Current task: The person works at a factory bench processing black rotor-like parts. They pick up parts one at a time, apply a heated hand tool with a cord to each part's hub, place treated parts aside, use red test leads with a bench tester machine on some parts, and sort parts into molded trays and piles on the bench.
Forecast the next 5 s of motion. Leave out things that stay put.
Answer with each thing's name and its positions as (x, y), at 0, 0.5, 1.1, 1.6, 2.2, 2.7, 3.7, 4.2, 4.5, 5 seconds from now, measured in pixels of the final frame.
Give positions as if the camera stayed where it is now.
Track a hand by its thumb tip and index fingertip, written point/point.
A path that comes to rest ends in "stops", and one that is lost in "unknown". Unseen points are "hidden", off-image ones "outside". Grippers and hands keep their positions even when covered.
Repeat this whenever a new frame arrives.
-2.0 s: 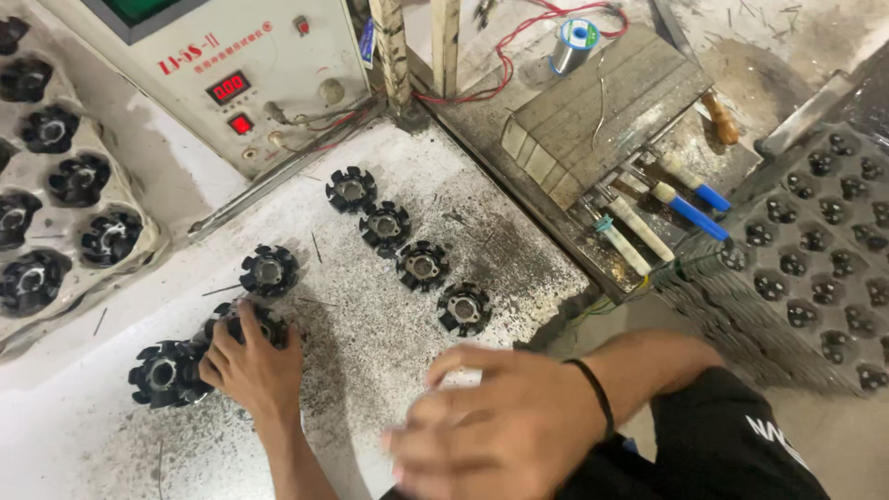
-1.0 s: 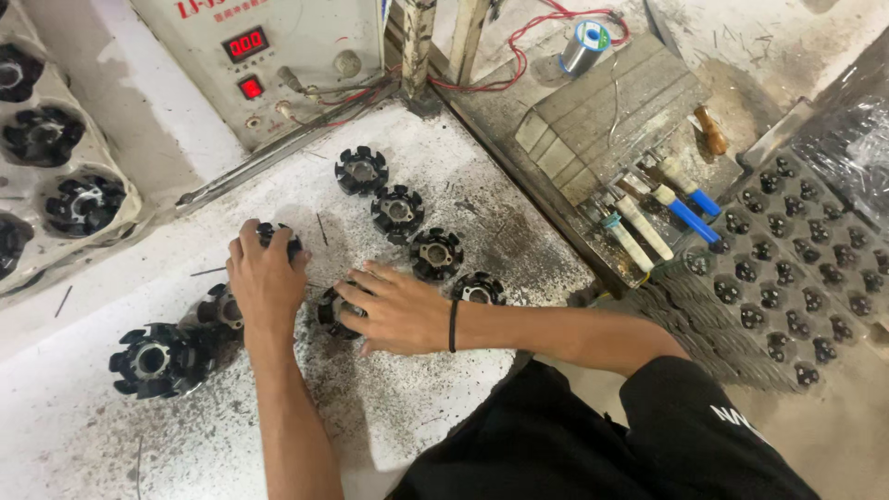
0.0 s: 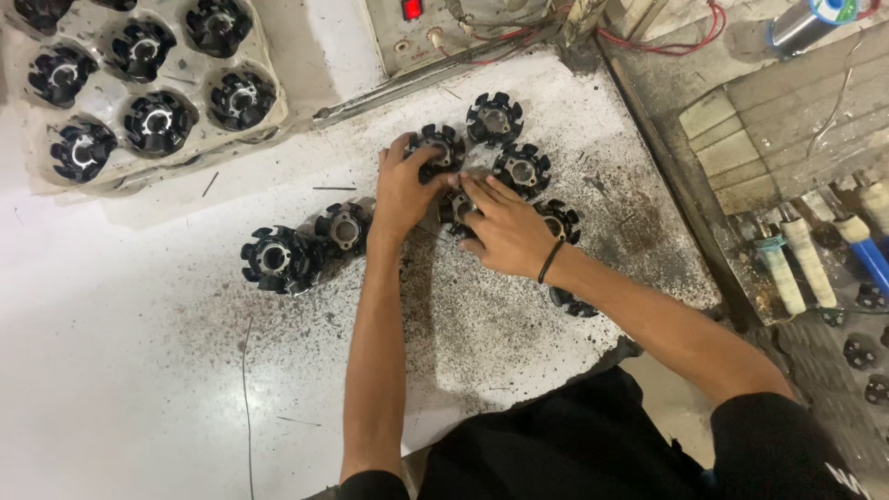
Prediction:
black rotor with metal hub: (343, 229) (343, 229) (470, 278) (489, 262) (486, 254) (497, 250) stops
black rotor with metal hub: (274, 258) (274, 258) (274, 258) (274, 258) (275, 252) (522, 325) (523, 311) stops
black rotor with metal hub: hidden hidden hidden hidden hidden (291, 265) (425, 281) (412, 244) stops
black rotor with metal hub: hidden hidden hidden hidden hidden hidden (293, 255) (415, 319) (457, 324) (443, 296)
left hand: (449, 181)/(436, 151) (445, 172)/(436, 144) (480, 292)/(464, 251) (464, 224)/(458, 200) (318, 248)/(279, 254) (521, 340)/(504, 305) (398, 288)/(381, 262) (408, 346)/(416, 320) (424, 299)/(423, 273) (415, 262)/(408, 234)
right hand: (466, 248)/(476, 221) (459, 235)/(462, 201) (471, 230)/(463, 199) (490, 295)/(494, 266) (494, 288)/(494, 252) (526, 311)/(510, 280) (445, 319)/(437, 278) (435, 267)/(426, 238) (456, 347)/(456, 305) (443, 332)/(454, 295)

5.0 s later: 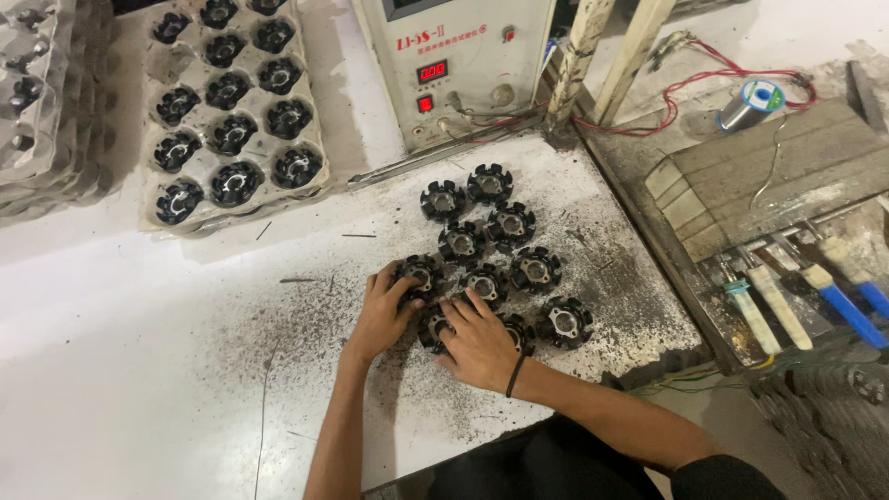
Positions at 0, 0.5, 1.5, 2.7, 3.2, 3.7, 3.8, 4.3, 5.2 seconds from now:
soldering iron with white handle and teal collar: (746, 307) (746, 307) (725, 389) (680, 352) (667, 371) (660, 368) (655, 363) (659, 347) (618, 300)
thin solder wire: (263, 431) (268, 450) hidden hidden hidden (469, 414) (469, 415) hidden hidden
left hand: (419, 302)/(414, 278) (284, 365)/(278, 356) (603, 380)/(615, 376) (549, 341)/(547, 323) (529, 354)/(541, 332) (543, 361)/(549, 343) (545, 363)/(552, 344) (535, 362)/(543, 342) (524, 324)/(530, 305)
right hand: (439, 365)/(452, 333) (611, 327)/(619, 317) (708, 390)/(728, 383) (672, 351)/(658, 332) (659, 380)/(649, 357) (658, 375)/(644, 359) (650, 369)/(641, 355) (648, 352)/(639, 338) (612, 308)/(610, 294)

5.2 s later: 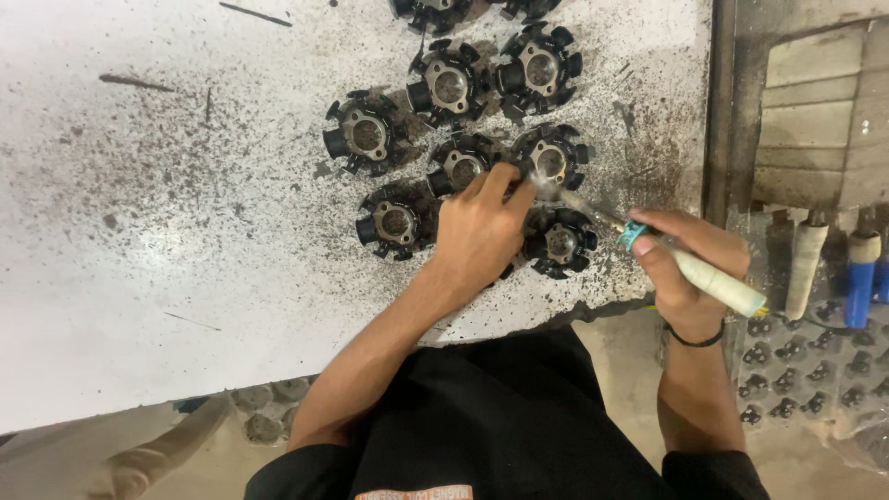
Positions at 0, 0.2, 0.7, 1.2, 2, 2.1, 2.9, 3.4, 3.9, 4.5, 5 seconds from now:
soldering iron with white handle and teal collar: (661, 250) (658, 246) (687, 186) (665, 144) (682, 68) (685, 42) outside (647, 41) (577, 24) outside outside
thin solder wire: hidden hidden (387, 329) (375, 346) (359, 368) (359, 348) (389, 321) (363, 304) (373, 297) (380, 296) (363, 296)
left hand: (506, 212)/(524, 191) (514, 212)/(531, 189) (485, 99)/(514, 84) (496, 108)/(515, 88) outside outside (502, 6)/outside outside (409, 25)/(415, 4) (424, 27)/(433, 13) outside
right hand: (637, 239)/(640, 215) (629, 227)/(632, 203) (676, 175)/(663, 155) (650, 130)/(643, 107) (670, 57)/(660, 42) (669, 32)/(662, 11) outside (635, 16)/outside (552, 14)/outside outside outside

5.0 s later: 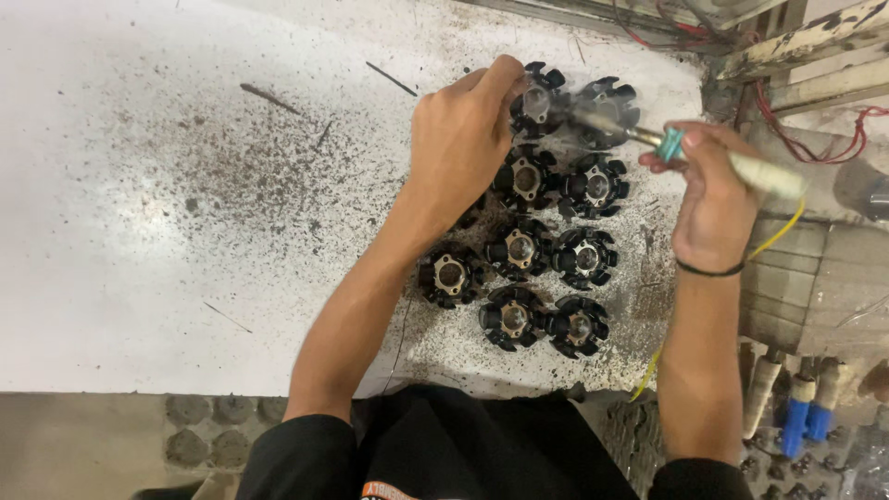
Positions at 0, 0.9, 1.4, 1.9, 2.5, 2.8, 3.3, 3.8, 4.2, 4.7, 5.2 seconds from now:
soldering iron with white handle and teal collar: (697, 154) (696, 188) (663, 246) (614, 262) (644, 253) (622, 363) outside (614, 377) (590, 350) (590, 338) (571, 441)
thin solder wire: (404, 333) (398, 359) (381, 354) (380, 369) (381, 373) hidden hidden hidden hidden hidden hidden
left hand: (507, 89)/(520, 82) (559, 130)/(588, 119) (482, 177)/(496, 170) (483, 199)/(500, 187) (480, 207)/(491, 192) (462, 255)/(478, 240) (478, 267)/(489, 256) (464, 264)/(487, 252) (477, 274)/(493, 260) (475, 278)/(491, 265) (456, 347)/(479, 332)
right hand: (687, 138)/(673, 129) (679, 176)/(680, 158) (662, 228)/(658, 211) (600, 246)/(599, 226) (622, 246)/(618, 230) (622, 354)/(616, 331) outside (608, 368)/(608, 345) (579, 333)/(578, 311) (572, 322)/(576, 305) (561, 428)/(563, 401)

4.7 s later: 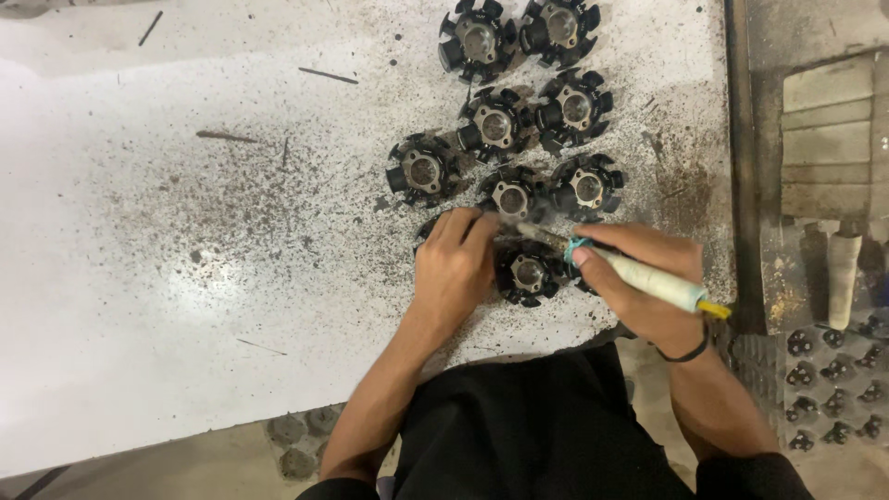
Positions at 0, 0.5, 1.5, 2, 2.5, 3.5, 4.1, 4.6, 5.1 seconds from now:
soldering iron with white handle and teal collar: (611, 265) (628, 376) (634, 353) (572, 314) (547, 328) (540, 236) (514, 206) (579, 296) (560, 309)
left hand: (480, 240)/(490, 223) (483, 313)/(499, 293) (478, 302)/(488, 286) (407, 293)/(422, 261) (425, 294)/(436, 272) (391, 214)/(400, 188) (414, 190)/(418, 179) (405, 279)/(413, 247) (428, 270)/(433, 255)
right hand: (587, 255)/(587, 236) (614, 366)/(610, 338) (612, 337)/(609, 315) (552, 311)/(550, 282) (520, 321)/(522, 290) (519, 230)/(520, 201) (483, 200)/(487, 183) (565, 292)/(559, 265) (537, 305)/(534, 277)

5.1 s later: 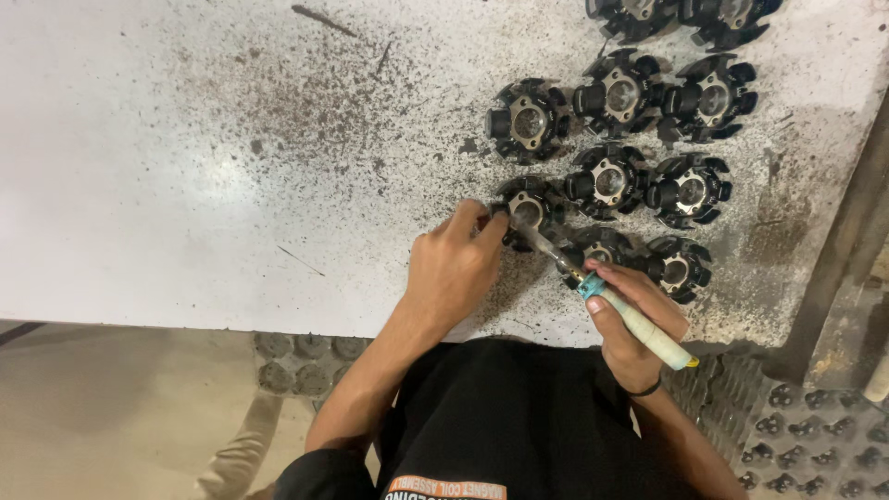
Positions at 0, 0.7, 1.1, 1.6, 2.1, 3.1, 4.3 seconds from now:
soldering iron with white handle and teal collar: (617, 307) (620, 295) (621, 296) (638, 285) (621, 205) (616, 212) (615, 212)
left hand: (489, 230)/(499, 216) (489, 239)/(502, 214) (486, 240)/(498, 216) (491, 234)/(503, 207) (470, 124)/(507, 93) (486, 132)/(501, 125) (484, 134)/(498, 116)
right hand: (593, 296)/(599, 268) (595, 289)/(599, 260) (599, 289)/(603, 260) (619, 277)/(623, 249) (606, 195)/(615, 166) (596, 201)/(606, 172) (593, 204)/(604, 173)

